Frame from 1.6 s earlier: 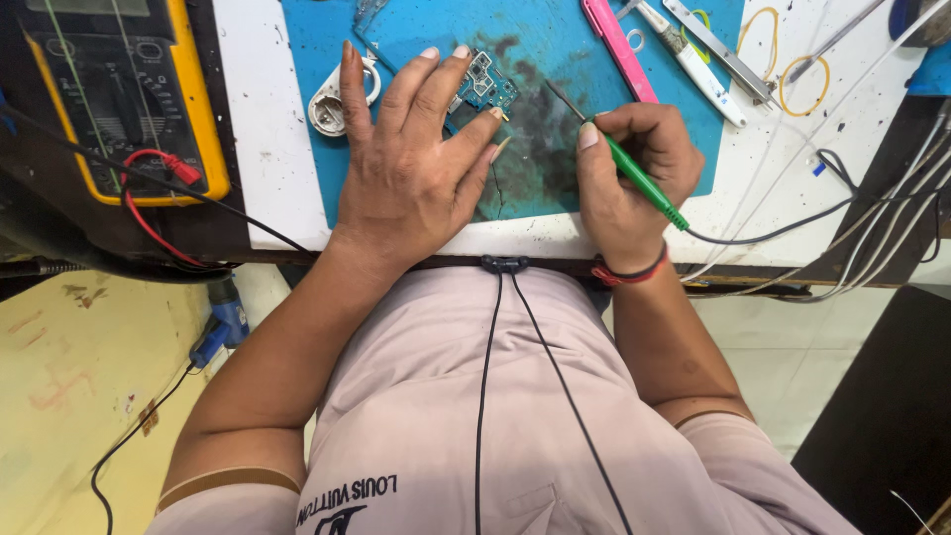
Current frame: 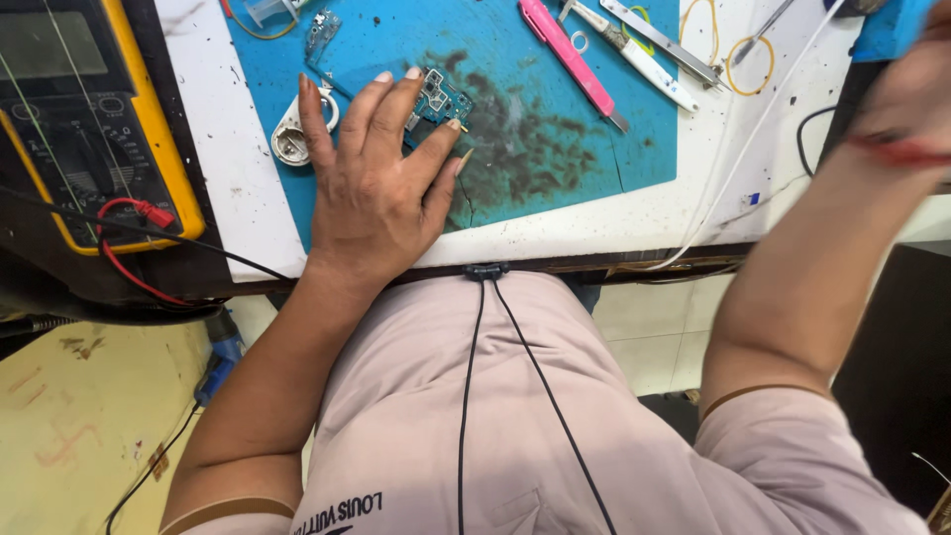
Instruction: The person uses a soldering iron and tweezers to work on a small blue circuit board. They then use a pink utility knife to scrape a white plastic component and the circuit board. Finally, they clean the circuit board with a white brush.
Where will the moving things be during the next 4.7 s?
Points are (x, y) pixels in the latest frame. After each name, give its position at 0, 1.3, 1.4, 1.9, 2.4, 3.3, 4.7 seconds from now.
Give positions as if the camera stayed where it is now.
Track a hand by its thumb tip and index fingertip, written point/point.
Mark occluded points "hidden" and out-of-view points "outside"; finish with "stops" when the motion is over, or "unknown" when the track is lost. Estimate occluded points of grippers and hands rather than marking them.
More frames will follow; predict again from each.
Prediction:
white toothbrush: (636, 56) (501, 132) (479, 115) (494, 136) (480, 122) (465, 103) (534, 70)
left hand: (451, 165)/(447, 138) (446, 154)/(413, 96) (445, 153)/(414, 96) (444, 152)/(409, 94) stops
right hand: outside (529, 166)/(490, 125) (524, 162)/(483, 120) (530, 171)/(495, 133) (513, 159)/(478, 115) (502, 143)/(470, 104) (569, 91)/(549, 69)

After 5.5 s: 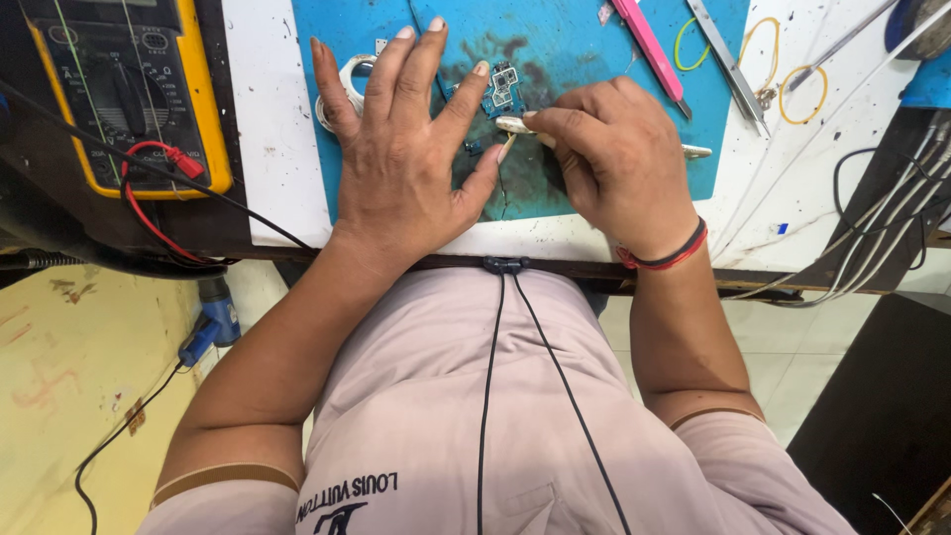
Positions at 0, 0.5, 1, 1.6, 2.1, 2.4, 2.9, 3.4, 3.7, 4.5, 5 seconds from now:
white toothbrush: (547, 138) (549, 132) (530, 118) (504, 132) (521, 120) (515, 119) (495, 135) (528, 111) (523, 115) (517, 129) (511, 126)
pink utility knife: (649, 49) (646, 44) (630, 39) (631, 48) stops
right hand: (556, 139)/(532, 120) (555, 128)/(537, 113) (563, 132)/(522, 118) (545, 141)/(509, 133) (552, 133)/(516, 123) (549, 131)/(510, 122) (546, 143)/(507, 132) (559, 133)/(529, 124) (556, 132)/(523, 125) (565, 134)/(532, 124) (555, 138)/(523, 129)

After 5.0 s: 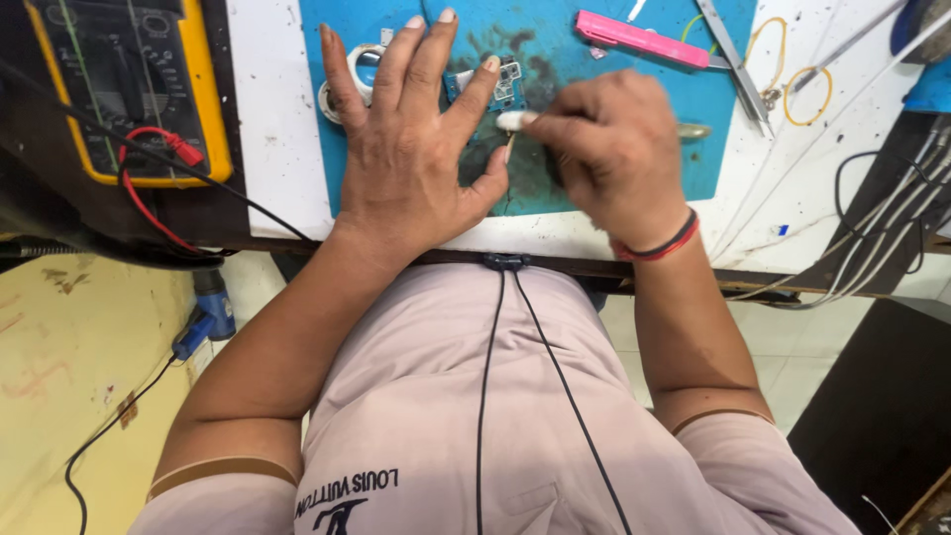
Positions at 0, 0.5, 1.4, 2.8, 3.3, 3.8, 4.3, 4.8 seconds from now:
white toothbrush: (523, 120) (540, 105) (557, 125) (558, 136) (553, 137) (562, 130) (570, 115) (570, 103)
left hand: (494, 152)/(484, 76) (496, 154)/(485, 78) (498, 149)/(484, 76) (498, 153)/(486, 96) stops
right hand: (567, 134)/(536, 124) (560, 123)/(538, 116) (556, 137)/(549, 107) (574, 158)/(560, 140) (573, 155)/(563, 138) (577, 143)/(571, 128) (583, 134)/(578, 117) (590, 131)/(584, 116)

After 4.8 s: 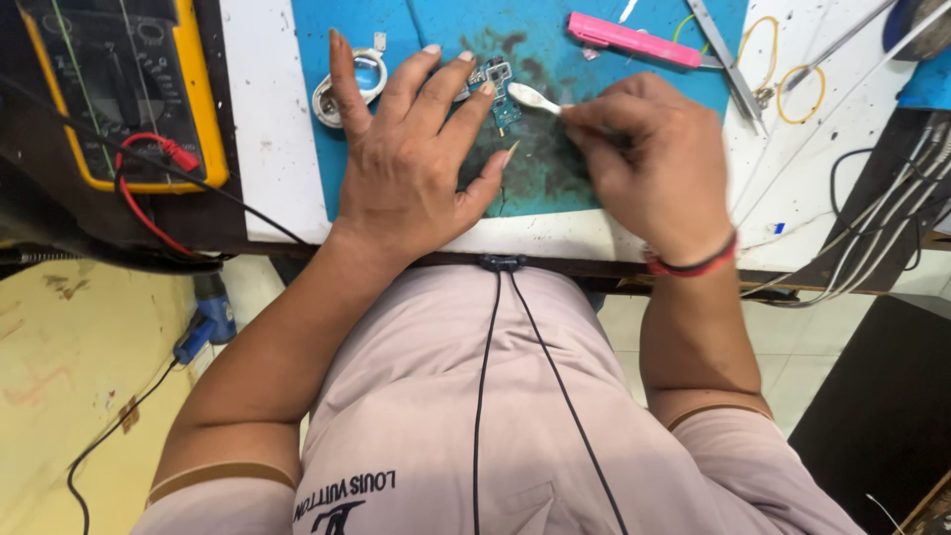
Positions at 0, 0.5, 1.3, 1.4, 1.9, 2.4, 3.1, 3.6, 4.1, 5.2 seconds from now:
white toothbrush: (557, 108) (552, 111) (550, 127) (541, 126) (533, 132) (545, 129) stops
right hand: (577, 136)/(571, 121) (578, 139)/(568, 122) (573, 151)/(557, 132) (570, 152)/(554, 136) (565, 150)/(550, 134) (570, 138)/(561, 123) (569, 140)/(560, 126) (566, 144)/(554, 130) (574, 144)/(562, 127) (576, 144)/(564, 127)

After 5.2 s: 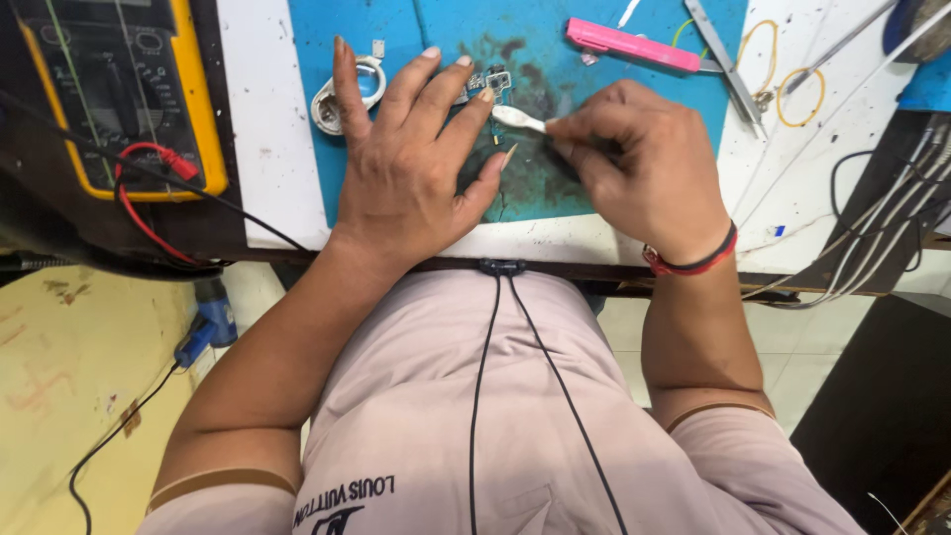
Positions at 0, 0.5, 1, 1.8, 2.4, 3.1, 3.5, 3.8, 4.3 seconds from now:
white toothbrush: (542, 126) (594, 89) (565, 90) (499, 124) (659, 120) (680, 81) (661, 59) (669, 56) (647, 82)
right hand: (573, 149)/(561, 132) (616, 121)/(608, 106) (578, 108)/(577, 93) (540, 144)/(510, 131) (543, 129)/(503, 119) (564, 122)/(521, 108) (552, 126)/(511, 114) (547, 122)/(511, 113) (540, 128)/(498, 117)

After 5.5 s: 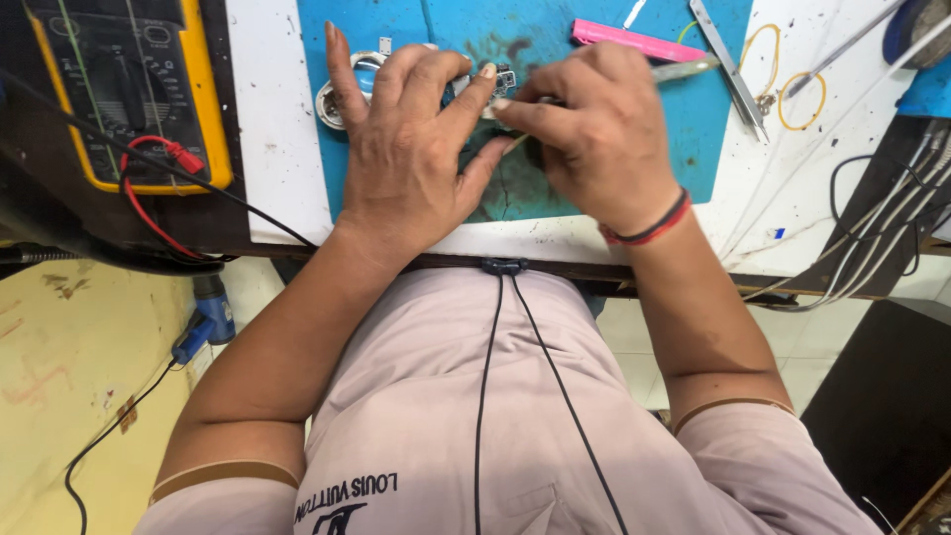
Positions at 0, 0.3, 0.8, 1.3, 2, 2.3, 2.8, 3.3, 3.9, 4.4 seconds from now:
white toothbrush: (657, 74) (672, 77) (649, 63) (556, 105) (552, 105) (559, 101) (551, 99) (551, 105) (569, 97) (552, 95)
right hand: (548, 125)/(511, 116) (542, 127)/(510, 117) (532, 130)/(502, 122) (526, 132)/(494, 124) (536, 131)/(501, 125) (533, 131)/(502, 121) (540, 125)/(508, 120) (535, 129)/(499, 125) (547, 123)/(508, 120) (555, 118)/(517, 117)

